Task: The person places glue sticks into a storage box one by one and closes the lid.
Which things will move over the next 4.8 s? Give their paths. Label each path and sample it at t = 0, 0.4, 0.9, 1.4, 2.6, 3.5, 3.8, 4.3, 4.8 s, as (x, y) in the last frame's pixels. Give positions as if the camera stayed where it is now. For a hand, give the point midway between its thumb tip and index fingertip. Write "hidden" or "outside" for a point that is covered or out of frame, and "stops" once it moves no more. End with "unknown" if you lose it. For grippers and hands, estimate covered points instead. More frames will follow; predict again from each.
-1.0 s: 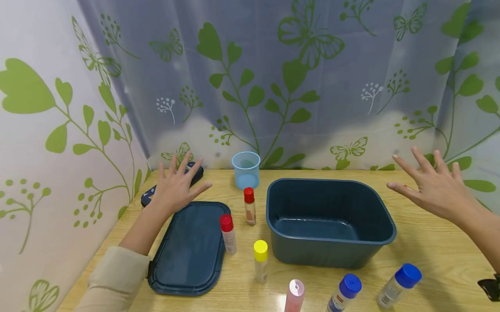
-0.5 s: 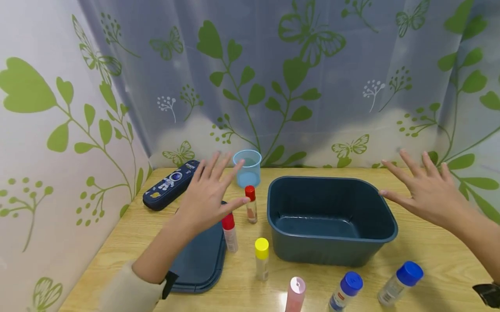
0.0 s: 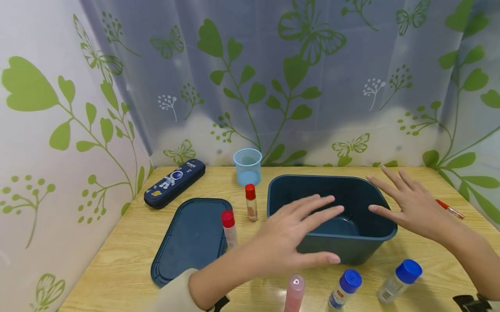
clear glue stick with blue cap: (399, 282) (399, 282) (399, 282) (399, 282) (399, 282) (395, 280) (394, 264) (370, 222) (324, 177)
left hand: (333, 229) (376, 248) (388, 255) (395, 257) (405, 263) (397, 258) (393, 241) (369, 196) (323, 149)
right hand: (364, 190) (364, 196) stops

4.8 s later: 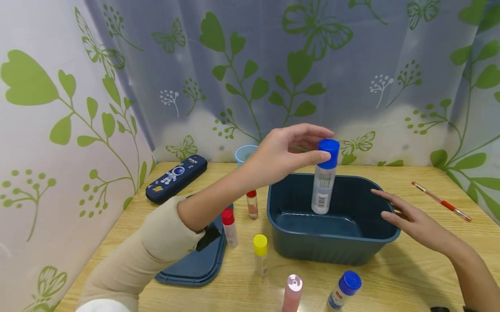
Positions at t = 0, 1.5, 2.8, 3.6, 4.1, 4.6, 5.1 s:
clear glue stick with blue cap: (325, 177) (286, 213) (291, 223) stops
left hand: (325, 148) (286, 196) (293, 213) (294, 215) (299, 206) (339, 241) (348, 269)

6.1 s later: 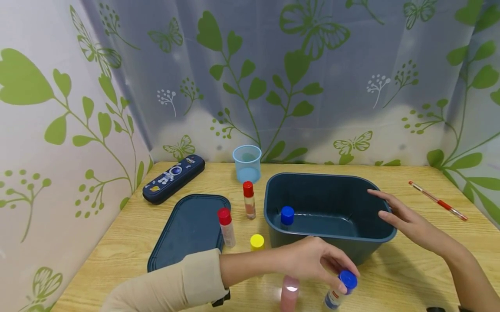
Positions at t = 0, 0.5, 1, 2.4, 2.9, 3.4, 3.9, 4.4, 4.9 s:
blue-capped glue stick with blue and white label: (340, 291) (344, 276) (340, 231) (292, 179) (292, 193) (290, 200) (296, 202) (308, 206) (312, 210)
left hand: (344, 274) (348, 256) (343, 204) (295, 158) (295, 179) (293, 188) (299, 189) (312, 189) (317, 193)

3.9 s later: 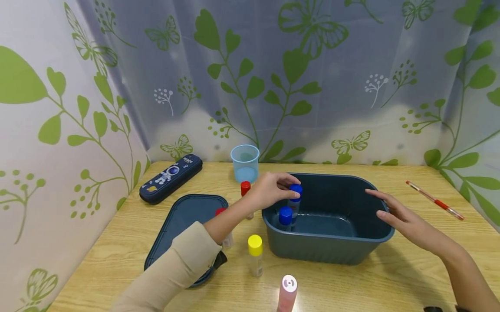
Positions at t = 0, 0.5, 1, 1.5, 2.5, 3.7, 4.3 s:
blue-capped glue stick with blue and white label: (294, 202) (306, 206) (310, 210) stops
left hand: (297, 189) (310, 189) (315, 193) (315, 195) (312, 172) (294, 277) (292, 275)

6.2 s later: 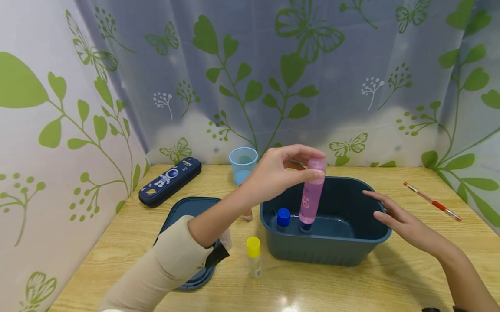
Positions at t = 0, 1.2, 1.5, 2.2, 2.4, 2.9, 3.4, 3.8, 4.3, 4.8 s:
pink glue stick: (312, 192) (310, 217) (310, 220) stops
left hand: (318, 166) (314, 205) (314, 211) (313, 216) (312, 217) (312, 216) (312, 209) (294, 203) (259, 229) (256, 241)

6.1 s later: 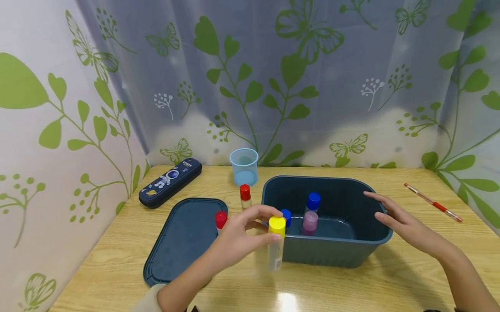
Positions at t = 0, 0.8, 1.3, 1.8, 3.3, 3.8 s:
clear glue stick with yellow cap: (276, 244) (308, 224) (329, 203) (347, 200) (347, 222) (347, 226)
left hand: (279, 222) (313, 200) (334, 178) (354, 174) (349, 211) (348, 217)

